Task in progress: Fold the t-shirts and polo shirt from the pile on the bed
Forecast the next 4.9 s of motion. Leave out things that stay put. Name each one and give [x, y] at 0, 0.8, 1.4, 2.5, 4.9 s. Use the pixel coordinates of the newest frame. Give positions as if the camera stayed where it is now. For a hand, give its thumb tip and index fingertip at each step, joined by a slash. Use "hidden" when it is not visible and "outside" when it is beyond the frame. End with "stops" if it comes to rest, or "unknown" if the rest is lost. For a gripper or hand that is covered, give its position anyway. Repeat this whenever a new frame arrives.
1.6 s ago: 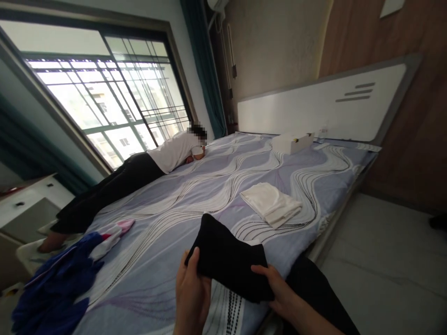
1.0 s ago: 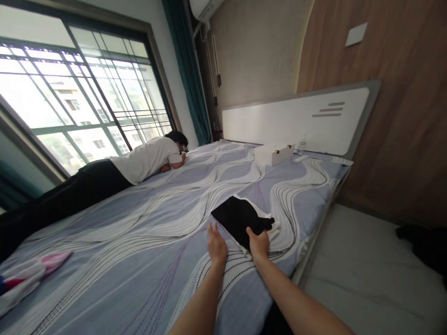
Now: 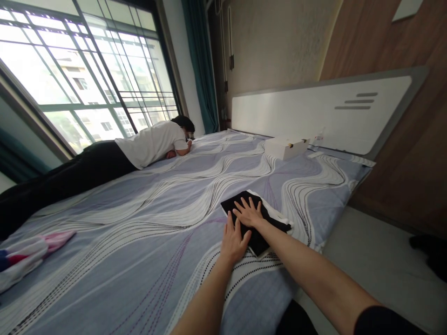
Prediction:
folded black t-shirt: [254, 220] [252, 215] [251, 223] [252, 230] [252, 230]
left hand: [248, 231]/[239, 214] [257, 245]/[240, 216] [226, 273]/[222, 250] outside outside
right hand: [233, 208]/[235, 201] [247, 220]/[253, 208] [246, 233]/[247, 220] outside/[137, 324] unknown

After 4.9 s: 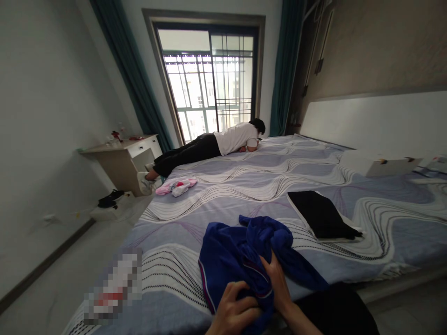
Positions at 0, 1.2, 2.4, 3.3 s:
blue polo shirt: [248, 261] [257, 251] [244, 297] [246, 301]
left hand: [248, 320]/[261, 311] [212, 278]/[218, 255] [215, 259]/[219, 267] [185, 312]/[186, 309]

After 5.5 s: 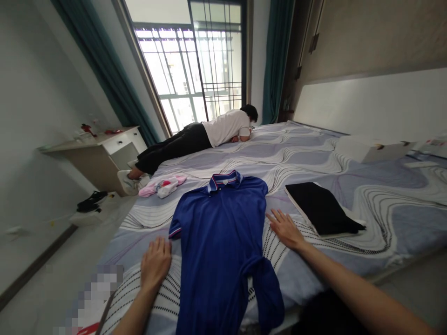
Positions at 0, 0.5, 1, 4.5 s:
blue polo shirt: [222, 247] [226, 250] [236, 260] hidden
left hand: [168, 247]/[165, 239] outside/[199, 334] unknown
right hand: [271, 224]/[267, 216] [283, 284]/[278, 276] [347, 329]/[327, 316] unknown

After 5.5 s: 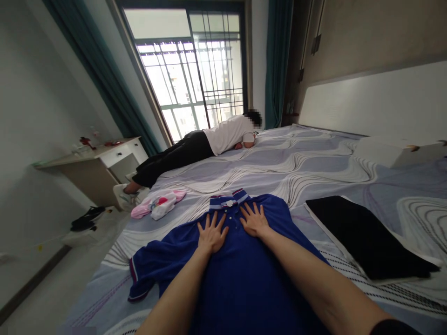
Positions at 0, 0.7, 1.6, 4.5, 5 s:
blue polo shirt: [237, 272] [250, 261] [258, 258] outside outside
left hand: [228, 227]/[225, 215] [227, 214]/[224, 204] [226, 214]/[224, 204] unknown
right hand: [241, 218]/[241, 208] [274, 204]/[273, 203] [294, 190]/[299, 191] outside unknown

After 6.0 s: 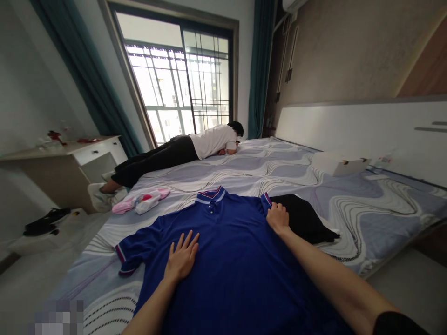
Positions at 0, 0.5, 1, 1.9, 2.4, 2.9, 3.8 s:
blue polo shirt: [227, 270] [228, 266] [227, 265] [225, 265] [225, 265] [232, 254] [228, 268]
left hand: [197, 244]/[199, 234] [199, 233]/[201, 223] unknown
right hand: [270, 211]/[273, 206] [280, 201]/[281, 207] [278, 198]/[281, 199] [263, 245]/[251, 224] [274, 226]/[267, 215] [275, 226]/[266, 215] [278, 227]/[268, 217]

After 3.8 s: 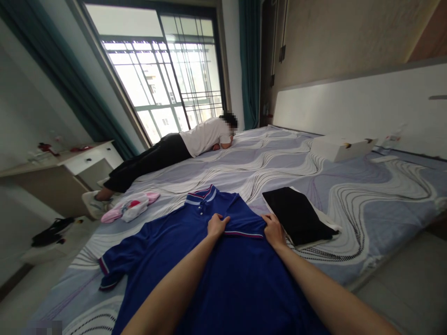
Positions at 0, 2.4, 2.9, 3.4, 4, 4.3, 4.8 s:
blue polo shirt: [217, 274] [205, 287] [202, 291] [204, 289] [203, 299] [201, 301] [200, 311]
right hand: [269, 225]/[259, 215] [238, 239]/[240, 225] [238, 238]/[240, 225] [238, 238]/[240, 225] [238, 238]/[240, 225] [229, 233]/[228, 228] [176, 243]/[180, 243]

